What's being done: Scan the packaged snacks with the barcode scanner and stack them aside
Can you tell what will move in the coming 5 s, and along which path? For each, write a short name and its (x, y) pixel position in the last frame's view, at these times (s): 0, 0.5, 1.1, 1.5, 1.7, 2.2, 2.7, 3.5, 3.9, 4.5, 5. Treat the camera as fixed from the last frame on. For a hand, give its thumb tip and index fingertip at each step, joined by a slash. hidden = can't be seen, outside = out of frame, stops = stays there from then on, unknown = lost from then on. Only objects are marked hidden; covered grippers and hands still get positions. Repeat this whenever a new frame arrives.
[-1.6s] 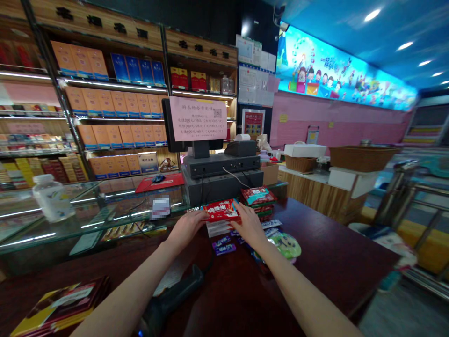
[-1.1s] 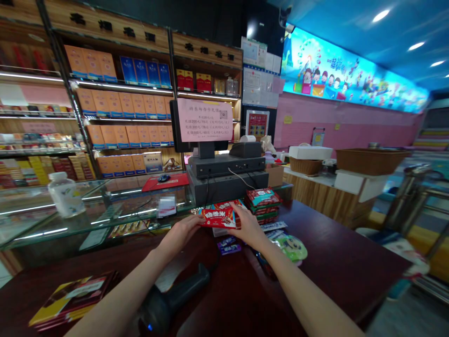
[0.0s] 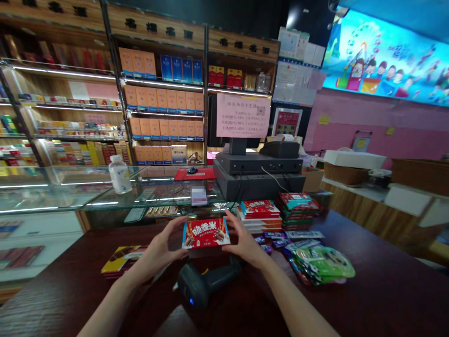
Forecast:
red snack box: (206, 232) (207, 231) (209, 226) (207, 230) (206, 230) (202, 234) (193, 230) (185, 226) stops
black barcode scanner: (206, 282) (206, 282) (206, 282) (206, 282) (206, 282) (206, 282) (206, 282) (206, 276) (212, 254) (214, 250) (210, 265)
left hand: (187, 249)/(187, 219) (187, 239)/(188, 220) (187, 235)/(183, 216) (186, 240)/(185, 214) (187, 247)/(185, 215) (183, 247)/(189, 219) (174, 240)/(180, 216) (166, 240)/(173, 215) stops
right hand: (224, 250)/(226, 210) (227, 245)/(230, 214) (229, 226)/(231, 219) (226, 246)/(228, 212) (226, 246)/(226, 213) (222, 250)/(220, 216) (221, 271)/(214, 233) (221, 286)/(201, 249) (222, 269)/(214, 228) (223, 266)/(218, 223) (221, 280)/(209, 236)

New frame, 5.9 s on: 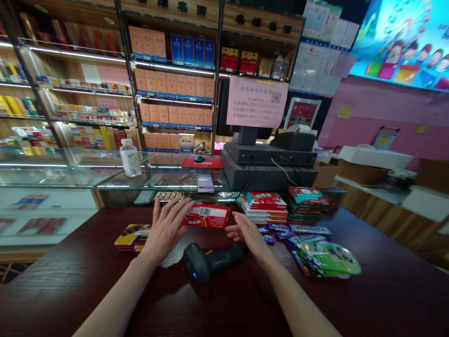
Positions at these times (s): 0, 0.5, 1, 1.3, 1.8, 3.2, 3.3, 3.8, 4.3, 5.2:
red snack box: (206, 216) (212, 219) (205, 211) (183, 206) (159, 211) (155, 215) stops
left hand: (184, 222)/(194, 202) (187, 221)/(199, 207) (183, 214)/(183, 193) (166, 204)/(166, 193) (141, 211)/(142, 203) (133, 214)/(136, 208) (134, 214)/(137, 207) (158, 209)/(162, 199) unknown
right hand: (235, 214)/(231, 214) (235, 213)/(231, 218) (223, 216)/(229, 209) (199, 217)/(209, 202) (171, 225)/(176, 199) (175, 218)/(174, 198) (178, 218)/(175, 198) (202, 222)/(197, 202) (247, 224)/(240, 205) (285, 213)/(282, 195)

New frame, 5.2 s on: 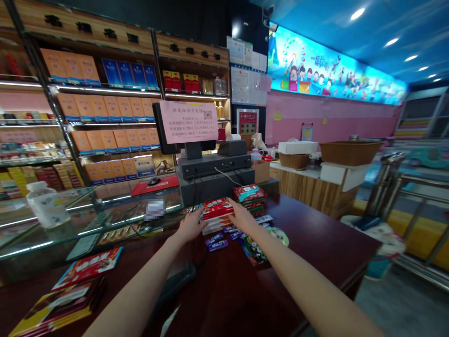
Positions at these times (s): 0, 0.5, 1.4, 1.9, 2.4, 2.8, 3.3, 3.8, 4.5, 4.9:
red snack box: (216, 208) (214, 211) (213, 211) (206, 216) (177, 233) (161, 242) (163, 243) (161, 238) (159, 244) (157, 245)
left hand: (206, 223)/(205, 208) (201, 227)/(204, 218) (204, 224)/(201, 205) (191, 234)/(189, 216) (153, 255)/(153, 236) (137, 266)/(136, 244) (136, 255)/(141, 250) (138, 253)/(135, 238) (137, 266)/(136, 235) (134, 265)/(133, 236)
right hand: (232, 215)/(228, 199) (231, 222)/(226, 204) (230, 217)/(227, 201) (224, 223)/(220, 205) (197, 245)/(196, 212) (180, 254)/(185, 216) (181, 239)/(187, 220) (184, 236)/(182, 236) (180, 241)/(179, 245) (180, 245)/(177, 236)

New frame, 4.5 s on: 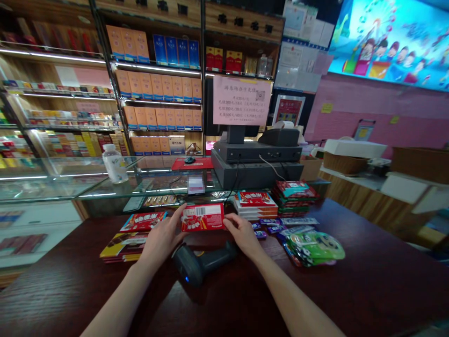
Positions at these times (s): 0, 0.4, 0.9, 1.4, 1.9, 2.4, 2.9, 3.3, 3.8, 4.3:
red snack box: (202, 217) (200, 218) (192, 216) (183, 213) (182, 213) (182, 213) (182, 213) (182, 213) (187, 215) (200, 219)
black barcode scanner: (203, 263) (203, 263) (203, 263) (203, 264) (207, 252) (211, 239) (212, 240) (205, 260) (205, 264) (205, 264)
left hand: (184, 231)/(185, 205) (182, 230)/(184, 204) (175, 228)/(177, 204) (165, 226)/(170, 203) (163, 226)/(169, 202) (161, 225)/(169, 203) (161, 224)/(167, 202) (162, 225)/(168, 202) (167, 224)/(173, 204) (177, 225)/(185, 207)
right hand: (225, 220)/(222, 223) (224, 223)/(220, 215) (220, 242)/(219, 214) (213, 276)/(199, 243) (219, 260)/(206, 233) (220, 250)/(212, 218) (221, 252)/(213, 217) (215, 271)/(201, 237) (221, 227)/(217, 218) (228, 211)/(218, 216)

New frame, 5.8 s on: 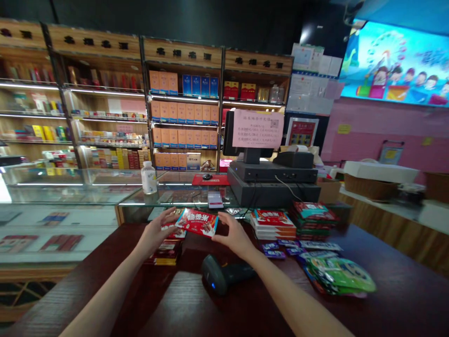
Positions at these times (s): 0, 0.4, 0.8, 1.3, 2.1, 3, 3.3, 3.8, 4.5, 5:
red snack box: (198, 222) (177, 223) (170, 226) stops
left hand: (179, 226)/(176, 209) (161, 228)/(158, 213) (154, 232)/(152, 220) (153, 234)/(152, 223) (152, 236)/(153, 225) (154, 229)/(158, 220) (177, 225)/(180, 218) (226, 223)/(229, 217) (260, 230)/(261, 213) (264, 231)/(263, 214)
right hand: (213, 239)/(218, 214) (192, 237)/(196, 212) (183, 238)/(184, 216) (183, 239)/(184, 218) (182, 237)/(184, 215) (209, 236)/(203, 218) (226, 237)/(220, 217) (268, 234)/(259, 217) (297, 232)/(293, 214) (295, 233)/(292, 214)

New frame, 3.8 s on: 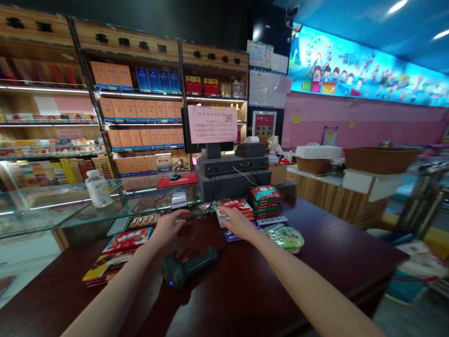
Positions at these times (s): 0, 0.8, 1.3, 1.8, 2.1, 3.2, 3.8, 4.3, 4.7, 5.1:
red snack box: (235, 204) (234, 205) (235, 206) (221, 211) (202, 216) (186, 226) (184, 231) (182, 233) stops
left hand: (184, 221)/(189, 214) (222, 219)/(222, 204) (224, 220)/(224, 204) (209, 225)/(210, 208) (186, 232)/(187, 217) (164, 236)/(166, 226) (166, 242)/(164, 217) (164, 246)/(162, 220) stops
right hand: (225, 222)/(218, 208) (252, 214)/(249, 199) (250, 215)/(248, 200) (237, 220)/(235, 204) (219, 225)/(215, 210) (206, 225)/(203, 223) (205, 220)/(202, 219) (199, 242)/(197, 214) stops

